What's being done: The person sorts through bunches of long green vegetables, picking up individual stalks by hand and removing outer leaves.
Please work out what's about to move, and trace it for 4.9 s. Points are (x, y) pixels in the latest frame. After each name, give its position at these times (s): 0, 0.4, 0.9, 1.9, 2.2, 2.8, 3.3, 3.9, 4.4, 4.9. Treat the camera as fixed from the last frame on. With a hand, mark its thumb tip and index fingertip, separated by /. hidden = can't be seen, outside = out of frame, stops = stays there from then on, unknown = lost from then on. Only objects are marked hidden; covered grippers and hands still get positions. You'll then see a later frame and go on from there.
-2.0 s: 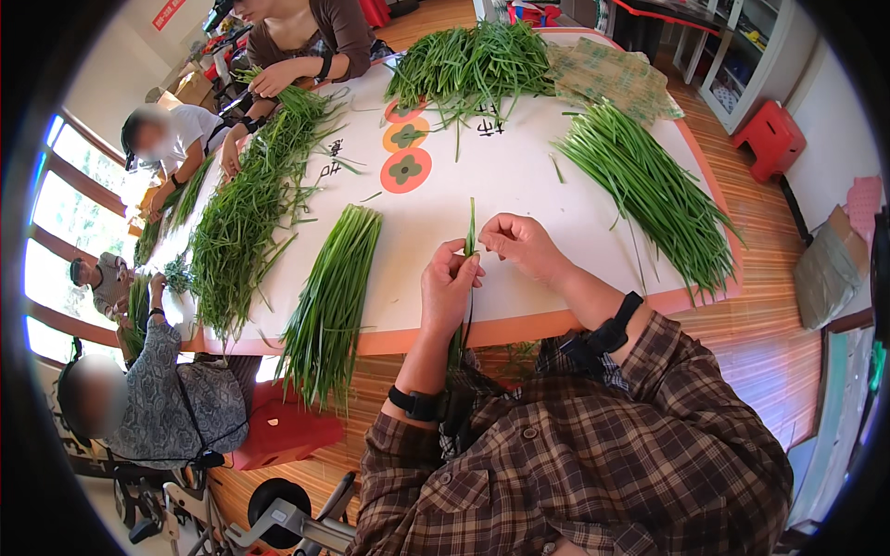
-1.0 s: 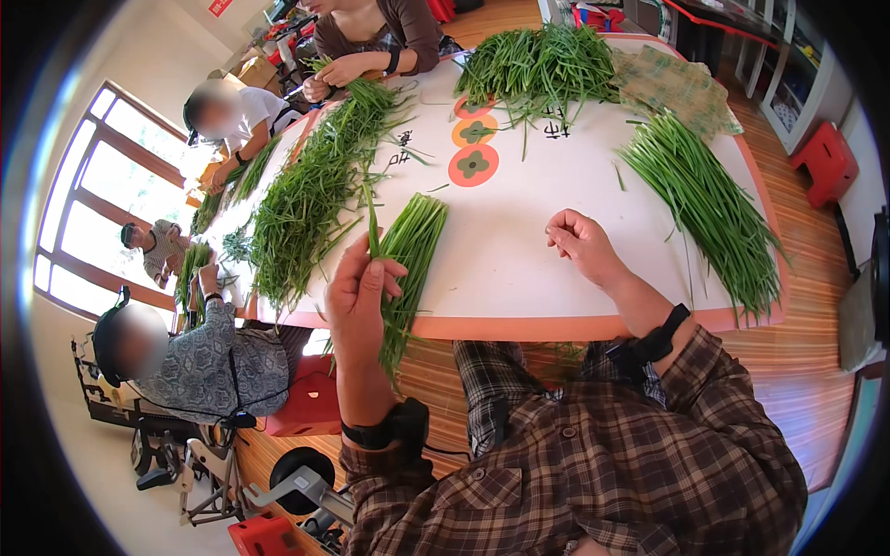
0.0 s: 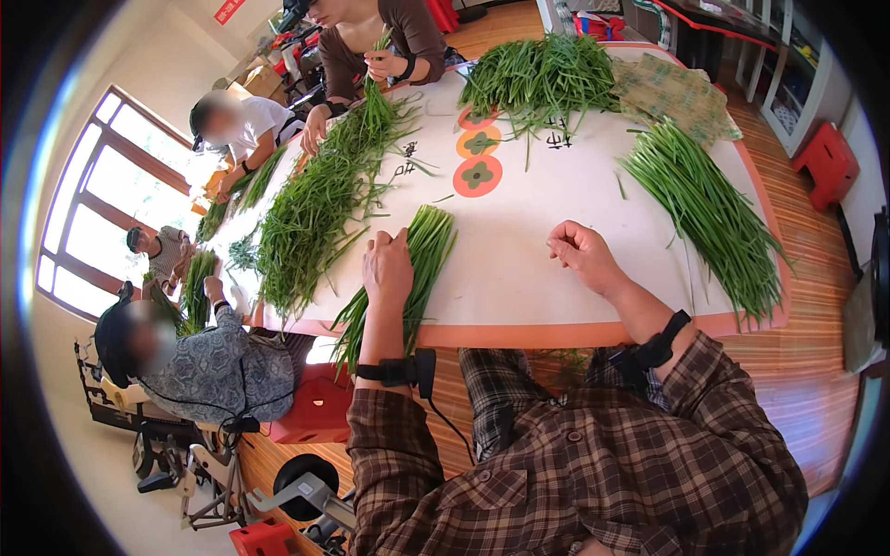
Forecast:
green chive stalk: hidden hidden hidden (669, 149) (592, 221) (537, 261) (533, 267) (549, 249) (551, 247) (511, 247)
left hand: (402, 249)/(402, 232) (469, 245)/(470, 230) (524, 251)/(533, 244) unknown
right hand: (551, 242)/(552, 246) (545, 258)/(550, 259) (556, 379)/(548, 364) (644, 133)/(646, 131) (591, 160)/(592, 166) (565, 214)/(560, 222) (557, 220)/(549, 226) (568, 211)/(564, 218) (563, 213)/(565, 222) (531, 277)/(528, 291)

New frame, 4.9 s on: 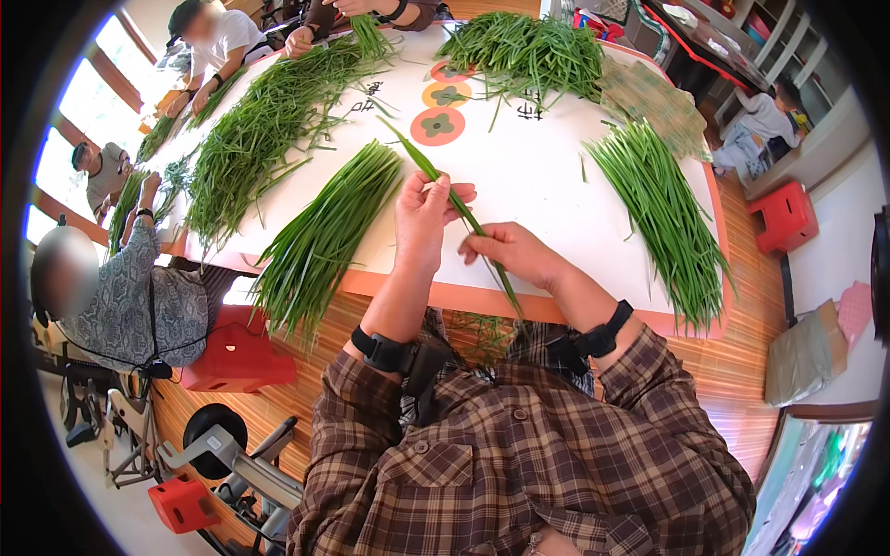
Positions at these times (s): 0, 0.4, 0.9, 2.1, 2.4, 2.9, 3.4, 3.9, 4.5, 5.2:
green chive stalk: (458, 203) (263, 220) (306, 213) hidden hidden hidden hidden hidden hidden hidden
thin green chive stalk: hidden hidden hidden hidden hidden (642, 113) (488, 216) (493, 223) (490, 219) (470, 205)
left hand: (442, 177)/(446, 181) (205, 187)/(211, 170) (320, 188)/(322, 180) (485, 225)/(495, 221) (492, 230)/(502, 227) (489, 227)/(498, 223) (493, 222)/(501, 231) (494, 228)/(497, 243) (490, 228)/(499, 238) (474, 211)/(486, 209)
right hand: (473, 238)/(466, 252) (489, 251)/(492, 267) (490, 243)/(493, 260) (596, 181)/(598, 180) (634, 167)/(641, 163) (639, 120)/(635, 123) (495, 206)/(491, 212) (536, 164)/(531, 167) (546, 165)/(538, 176) (493, 208)/(476, 193)

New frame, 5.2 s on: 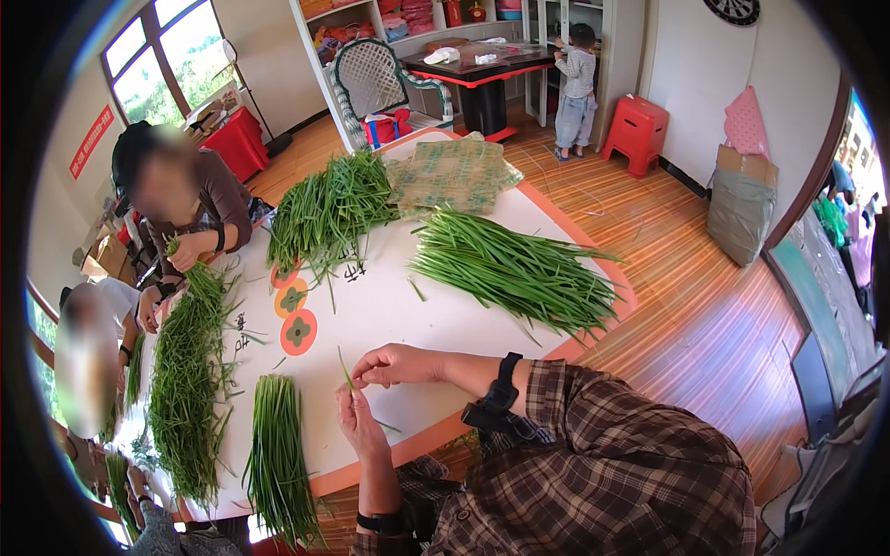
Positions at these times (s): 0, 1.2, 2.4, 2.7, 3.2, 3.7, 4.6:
thin green chive stalk: (350, 386) (287, 433) hidden hidden hidden hidden hidden
left hand: (355, 390)/(365, 380) (255, 423)/(256, 406) (259, 418)/(256, 413) (261, 417)/(256, 410) (280, 408)/(269, 390) (369, 372)/(371, 363) (380, 383)/(381, 374)
right hand: (365, 380)/(351, 372) (370, 393)/(377, 403) (372, 383)/(379, 395) (375, 384)/(382, 394) (377, 380)/(384, 388) (378, 377)/(383, 381) (419, 355)/(425, 348)

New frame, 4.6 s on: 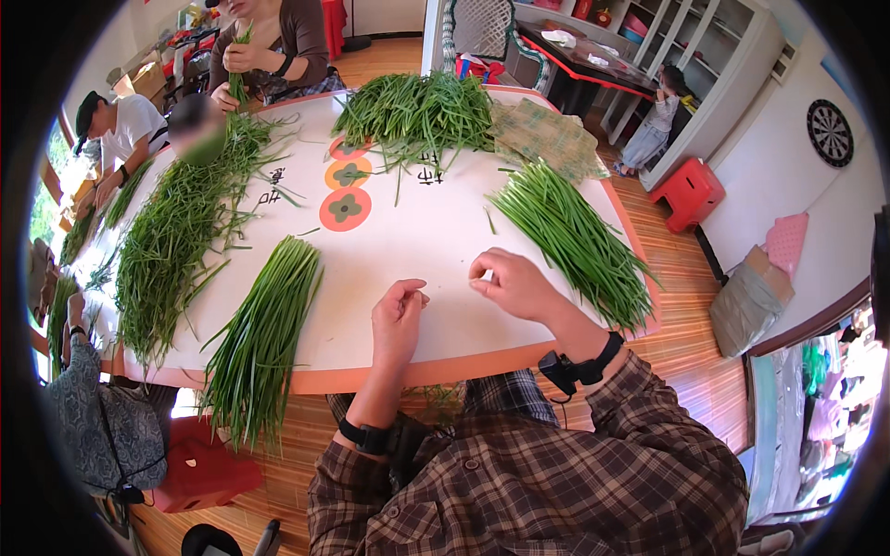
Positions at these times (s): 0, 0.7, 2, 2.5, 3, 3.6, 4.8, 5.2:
green chive stalk: hidden (562, 196) (420, 281) (410, 271) (413, 320) (368, 335) (233, 301) hidden
left hand: (416, 295)/(422, 286) (415, 295)/(422, 289) (339, 286)/(356, 282) (329, 289)/(344, 283) (366, 298)/(387, 304) (346, 318)/(365, 317) (251, 272)/(250, 260) (268, 268)/(258, 256)
right hand: (478, 282)/(485, 278) (553, 190)/(559, 189) (488, 275)/(492, 289) (604, 199)/(605, 220) (456, 306)/(431, 289) (391, 362)/(399, 376) (396, 371)/(402, 384) (398, 374)/(402, 385)

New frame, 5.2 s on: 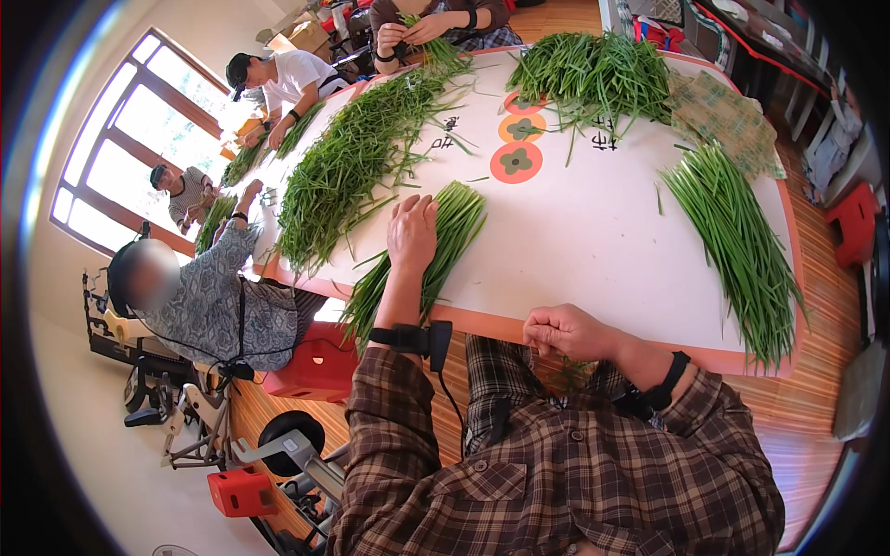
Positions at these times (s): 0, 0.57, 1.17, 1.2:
left hand: (434, 206)/(427, 194) (461, 237)/(437, 197) (524, 223)/(493, 182) (550, 228)/(523, 185)
right hand: (532, 331)/(533, 342) (532, 328)/(534, 341) (716, 219)/(713, 207) (735, 212)/(733, 198)

